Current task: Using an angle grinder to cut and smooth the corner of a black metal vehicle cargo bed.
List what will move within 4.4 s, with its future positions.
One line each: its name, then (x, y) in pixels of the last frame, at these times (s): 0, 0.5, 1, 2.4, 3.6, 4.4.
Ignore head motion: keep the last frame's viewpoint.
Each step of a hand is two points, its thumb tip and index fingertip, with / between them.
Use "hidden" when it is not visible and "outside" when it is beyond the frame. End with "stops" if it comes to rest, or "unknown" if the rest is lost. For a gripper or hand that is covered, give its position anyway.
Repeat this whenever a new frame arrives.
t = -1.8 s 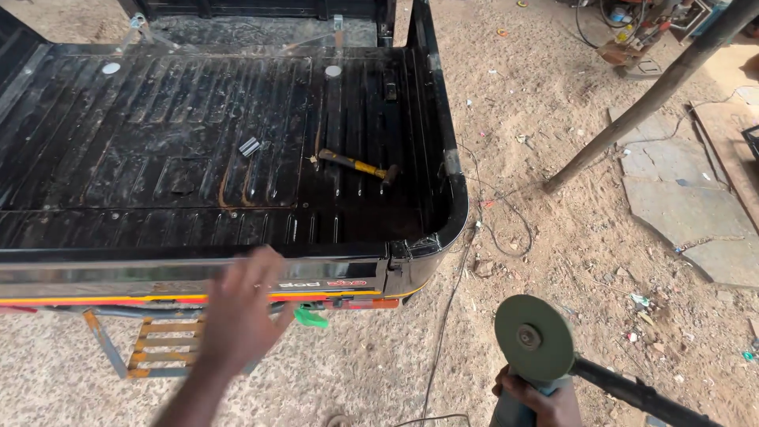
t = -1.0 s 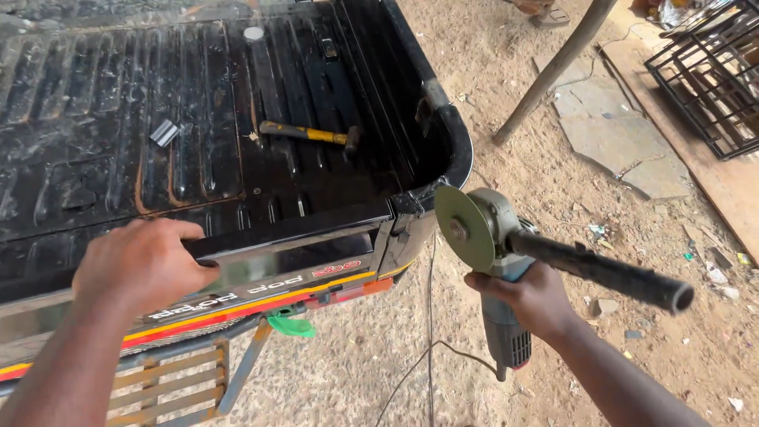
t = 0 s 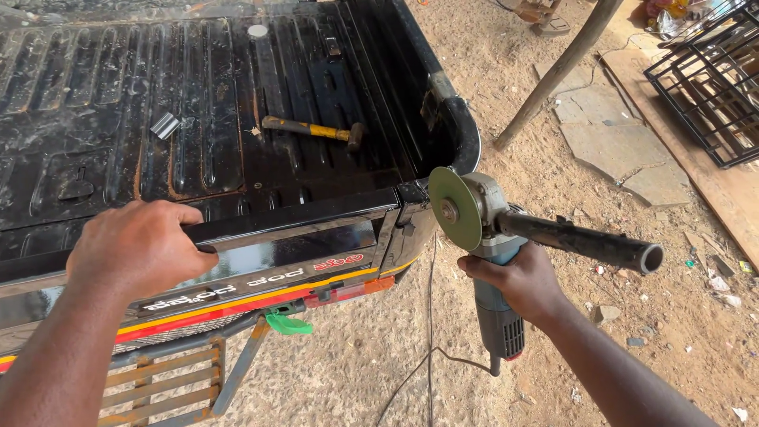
angle grinder with green disc: (493, 246) (486, 243) (486, 249) (481, 261) (485, 260) (477, 261)
right hand: (466, 269)/(471, 257) (460, 264)/(466, 253) (460, 268)/(463, 259) (452, 273)/(462, 260) (458, 275)/(466, 263) (450, 274)/(457, 264)

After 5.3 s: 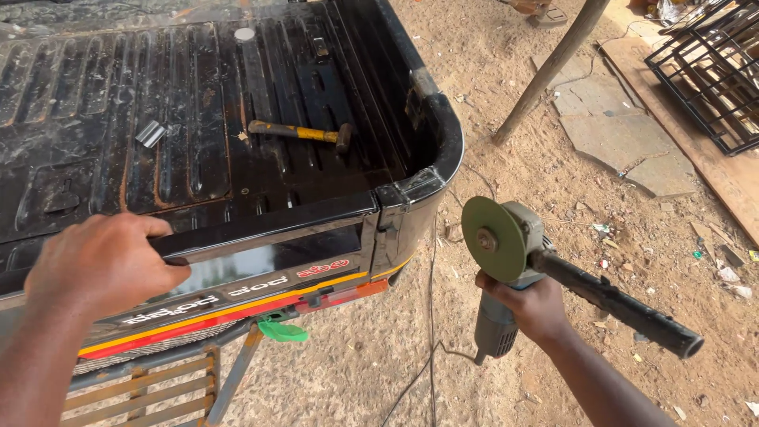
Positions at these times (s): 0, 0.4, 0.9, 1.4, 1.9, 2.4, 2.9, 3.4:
angle grinder with green disc: (512, 270) (506, 249) (500, 239) (497, 240) (494, 245) stops
left hand: (185, 278)/(160, 234) (184, 285)/(156, 247) (185, 287)/(153, 251) (181, 288)/(142, 249) stops
right hand: (487, 286)/(487, 273) (482, 265)/(486, 248) (474, 255)/(479, 241) (471, 255)/(476, 243) (469, 260)/(472, 248) (467, 261)/(471, 248) stops

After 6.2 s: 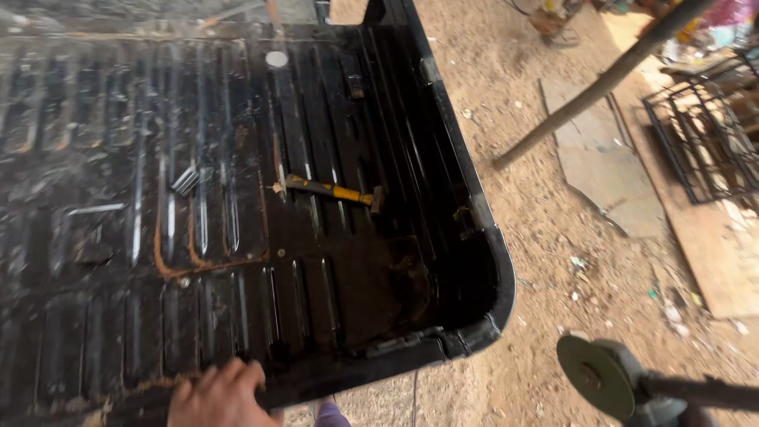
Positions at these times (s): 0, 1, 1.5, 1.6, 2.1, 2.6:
angle grinder with green disc: hidden (538, 291) (527, 284) (527, 283) (502, 272) (516, 282)
left hand: (279, 409)/(253, 384) (244, 399)/(258, 407) unknown

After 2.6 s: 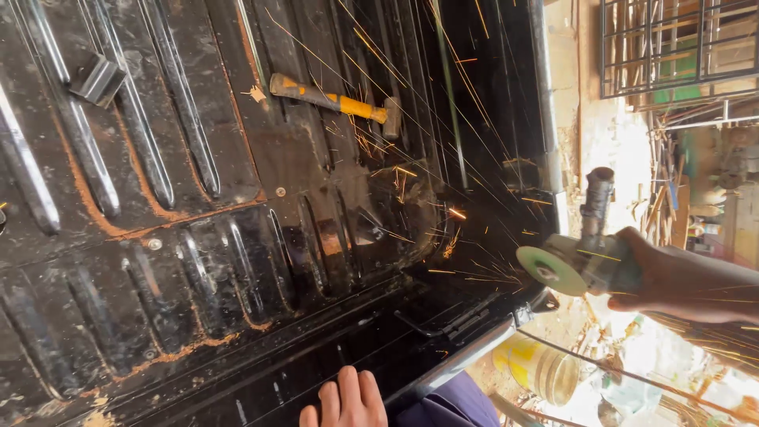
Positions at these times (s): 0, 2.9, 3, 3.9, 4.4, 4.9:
angle grinder with green disc: (611, 270) (598, 262) (615, 269) (643, 308) (619, 317) (617, 316)
left hand: (335, 385)/(349, 396) (334, 382)/(349, 403) (339, 381)/(353, 401) (355, 375)/(355, 366) stops
right hand: (603, 304)/(604, 252) (601, 297)/(603, 251) (618, 306)/(620, 256) (622, 339)/(649, 292) (601, 353)/(625, 300) (597, 350)/(626, 297)

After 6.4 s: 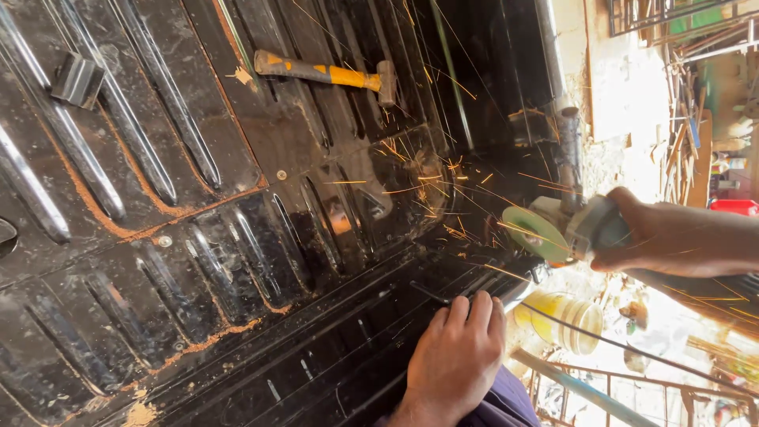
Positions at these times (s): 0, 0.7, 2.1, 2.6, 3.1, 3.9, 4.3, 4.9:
angle grinder with green disc: (599, 231) (668, 262) (590, 222) hidden hidden (732, 285) (741, 278) outside
left hand: (487, 332)/(487, 302) (488, 335)/(492, 301) (488, 335)/(488, 302) (493, 331)/(498, 299) (511, 331)/(521, 299) (714, 412)/(720, 362) (682, 369)/(704, 347) (657, 411)/(681, 387)
right hand: (593, 266)/(608, 223) (646, 294)/(660, 243) (587, 261)/(601, 217) unknown

